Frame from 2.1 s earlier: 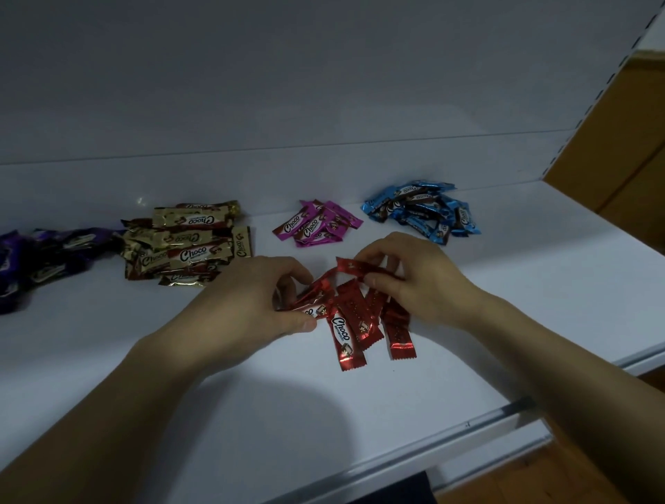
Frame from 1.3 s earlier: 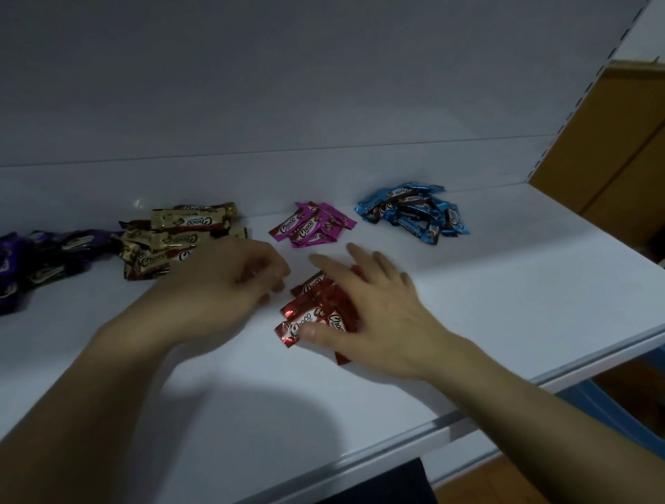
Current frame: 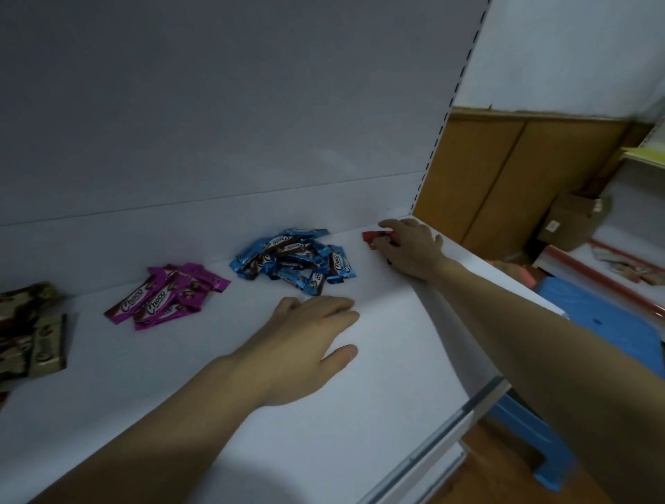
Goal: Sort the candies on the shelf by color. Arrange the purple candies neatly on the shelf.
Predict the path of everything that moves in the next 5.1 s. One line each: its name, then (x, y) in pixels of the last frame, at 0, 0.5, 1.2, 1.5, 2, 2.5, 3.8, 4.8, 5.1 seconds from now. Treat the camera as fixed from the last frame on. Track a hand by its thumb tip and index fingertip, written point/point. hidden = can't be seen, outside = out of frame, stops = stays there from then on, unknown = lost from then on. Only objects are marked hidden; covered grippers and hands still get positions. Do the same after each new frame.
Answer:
bunch of red candies: (378, 239) (390, 261) hidden hidden hidden hidden hidden hidden hidden
left hand: (353, 341)/(361, 306) (149, 381)/(170, 309) outside outside outside unknown
right hand: (377, 240)/(381, 225) (244, 332)/(248, 279) outside outside outside unknown

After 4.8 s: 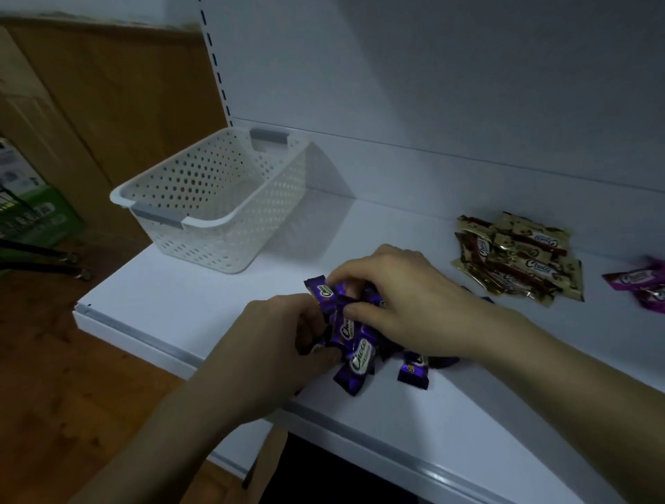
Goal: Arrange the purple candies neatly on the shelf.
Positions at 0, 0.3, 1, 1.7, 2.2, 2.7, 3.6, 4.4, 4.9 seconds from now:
handful of purple candies: (314, 333) (297, 269) (332, 254) (306, 277) (317, 291) (305, 278) (334, 215) (340, 228) (353, 238)
purple Choco candy: hidden hidden hidden hidden hidden hidden (389, 293) (407, 282) (375, 219)
purple Choco candy: hidden hidden (376, 278) (376, 278) (376, 278) (372, 278) (343, 194) hidden hidden
left hand: (338, 354)/(312, 343) (312, 255)/(309, 261) (315, 261)/(355, 264) (310, 297)/(318, 288) (325, 336)/(312, 301) (315, 274)/(308, 281) (338, 198)/(359, 194) (362, 215)/(357, 203) (388, 228)/(379, 226)
right hand: (340, 304)/(327, 286) (361, 266)/(352, 264) (388, 214)/(390, 226) (387, 237)/(388, 246) (399, 241)/(399, 246) (376, 278)/(379, 275) (383, 316)/(367, 283) (387, 260)/(396, 260) (398, 219)/(390, 204)

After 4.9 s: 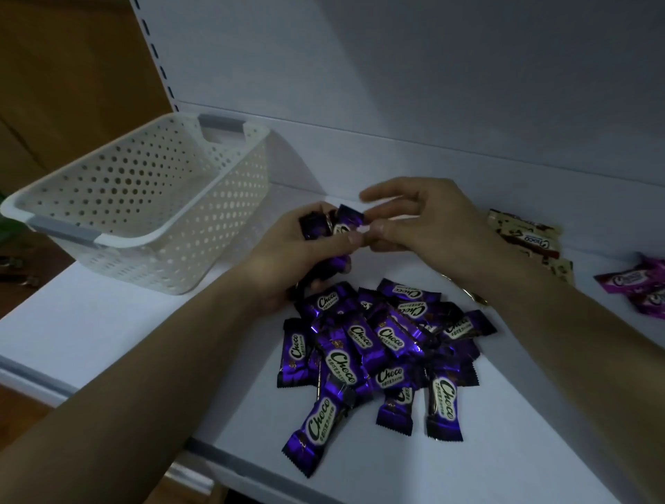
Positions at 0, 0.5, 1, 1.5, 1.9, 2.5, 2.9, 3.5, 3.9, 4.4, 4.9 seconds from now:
handful of purple candies: (322, 247) (279, 231) (301, 235) (292, 234) (320, 252) (289, 228) (295, 228) (301, 237) (305, 240) (323, 259) (312, 248)
purple Choco candy: hidden hidden hidden hidden hidden hidden hidden hidden hidden (380, 313) (373, 294)
purple Choco candy: (317, 428) (317, 428) (317, 428) (317, 428) (317, 428) (282, 427) (342, 210) hidden hidden hidden hidden
purple Choco candy: (341, 367) (341, 367) (341, 367) (335, 330) (341, 241) hidden hidden hidden hidden hidden hidden
purple Choco candy: (327, 301) (337, 285) (316, 235) hidden hidden hidden hidden hidden hidden hidden hidden
purple Choco candy: (391, 339) (391, 339) (391, 339) (391, 339) (391, 339) (391, 339) (391, 339) (391, 339) (369, 264) (339, 243) hidden
left hand: (363, 235)/(353, 231) (300, 187)/(297, 189) (327, 209)/(320, 195) (312, 189)/(319, 191) (352, 257)/(353, 229) (317, 206)/(313, 182) (320, 199)/(324, 173) (328, 217)/(326, 188) (341, 219)/(339, 192) (358, 256)/(366, 224) (342, 240)/(347, 206)
right hand: (374, 224)/(365, 205) (340, 281)/(341, 270) (342, 230)/(346, 233) (336, 296)/(341, 289) (349, 225)/(358, 212) (287, 405)/(277, 396) (346, 219)/(358, 219) (349, 311)/(334, 285) (366, 267)/(353, 253) (352, 242)/(377, 226) (373, 308)/(361, 276)

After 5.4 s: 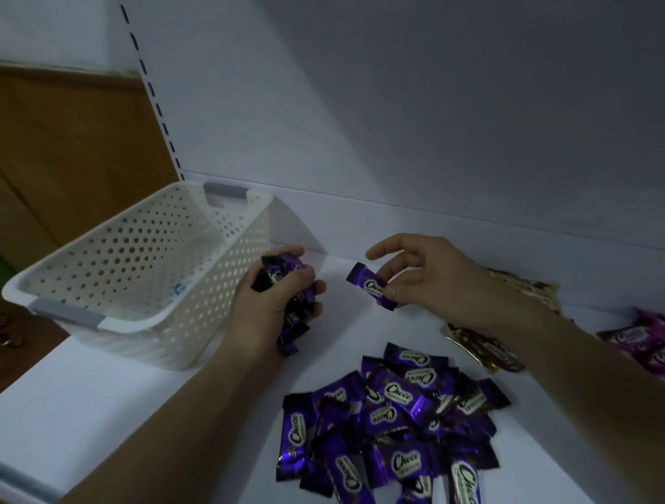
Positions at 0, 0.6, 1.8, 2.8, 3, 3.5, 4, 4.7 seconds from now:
purple Choco candy: (372, 286) (359, 290) (330, 269) (310, 253) (304, 248) stops
purple Choco candy: hidden hidden hidden (304, 258) (323, 251) (332, 275) (356, 271) (351, 282)
left hand: (312, 273)/(307, 254) (309, 265)/(300, 240) (301, 259)/(296, 244) (307, 261)/(305, 250) (301, 260)/(300, 249) (320, 274)/(315, 258) (304, 262)/(302, 251) (304, 272)/(316, 259)
right hand: (386, 293)/(369, 260) (381, 278)/(371, 261) (351, 280)/(329, 268) (323, 279)/(319, 258) (343, 261)/(334, 248) (333, 294)/(328, 267) (356, 287)/(361, 270) (360, 287)/(353, 285)

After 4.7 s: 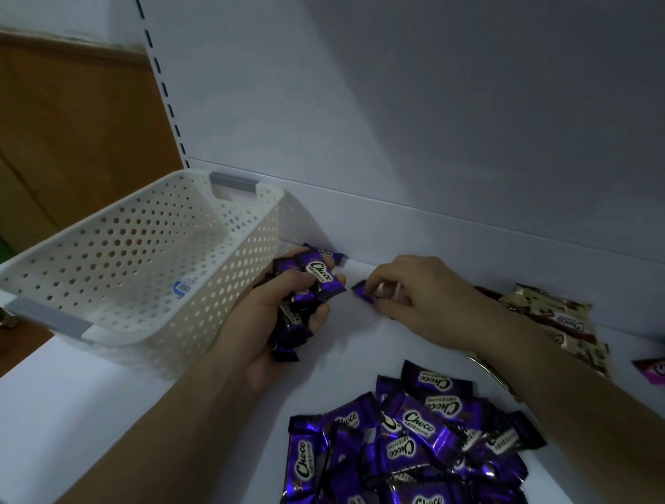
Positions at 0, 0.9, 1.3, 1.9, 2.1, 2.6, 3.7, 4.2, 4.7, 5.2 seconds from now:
handful of purple candies: (297, 307) (292, 303) (290, 302) (295, 306) (301, 307) (303, 311) (305, 315) (307, 314) (313, 316) (301, 348)
purple Choco candy: (369, 292) (370, 282) (363, 265) stops
purple Choco candy: (320, 273) (306, 264) (301, 262) (322, 265) (340, 274) (390, 274) (406, 283) (408, 277) hidden hidden
purple Choco candy: hidden hidden hidden hidden hidden hidden (331, 291) (333, 287) (352, 292) (350, 300)
left hand: (318, 279)/(332, 265) (317, 274)/(319, 272) (313, 271)/(318, 279) (321, 284)/(318, 278) (334, 292)/(328, 277) (336, 275)/(332, 264) (331, 287)/(337, 274) (332, 296)/(334, 273) (349, 294)/(340, 269) (321, 319)/(329, 312)
right hand: (377, 296)/(368, 293) (391, 289)/(366, 277) (393, 289)/(371, 277) (441, 238)/(413, 216) (398, 244)/(382, 230) (402, 271)/(393, 251) (418, 280)/(404, 277) (424, 288)/(411, 285) (358, 280)/(360, 265) (347, 291)/(339, 273)

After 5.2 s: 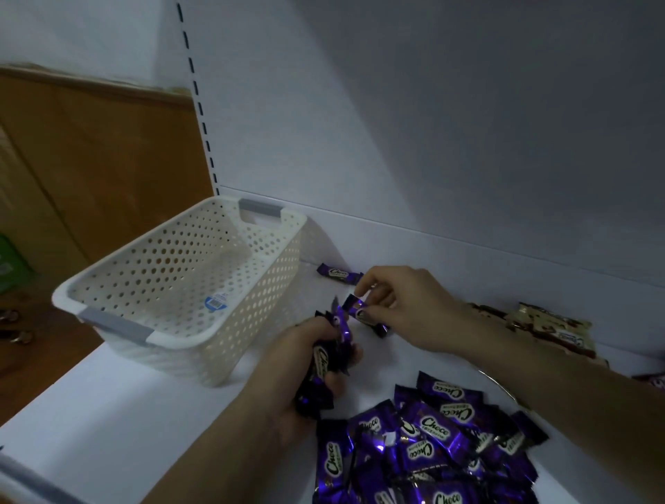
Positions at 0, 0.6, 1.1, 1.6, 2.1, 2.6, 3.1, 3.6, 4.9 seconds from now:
handful of purple candies: (324, 358) (299, 355) (296, 353) (299, 355) (295, 361) (302, 358) (300, 357) (300, 360) (332, 329)
purple Choco candy: (366, 316) (340, 300) (329, 287) (331, 285) (331, 285) (331, 285) (331, 285) (331, 285) hidden
purple Choco candy: hidden (310, 313) (308, 307) (319, 304) (375, 321) (373, 306) (370, 294) hidden (384, 298)
purple Choco candy: hidden hidden hidden hidden (295, 354) (325, 322) (332, 314) (350, 311) (418, 314)
left hand: (343, 332)/(348, 327) (320, 328)/(322, 319) (319, 321)/(320, 315) (324, 319)/(316, 307) (309, 313)/(315, 316) (328, 327)/(325, 310) (328, 314)/(322, 319) (317, 318)/(320, 318) (362, 303)/(354, 302)
right hand: (363, 308)/(356, 291) (357, 307)/(342, 304) (343, 296)/(333, 293) (340, 281)/(330, 282) (380, 321)/(379, 314) (385, 326)/(374, 311) (385, 321)/(372, 302) (371, 310)/(367, 296) (427, 317)/(421, 321)

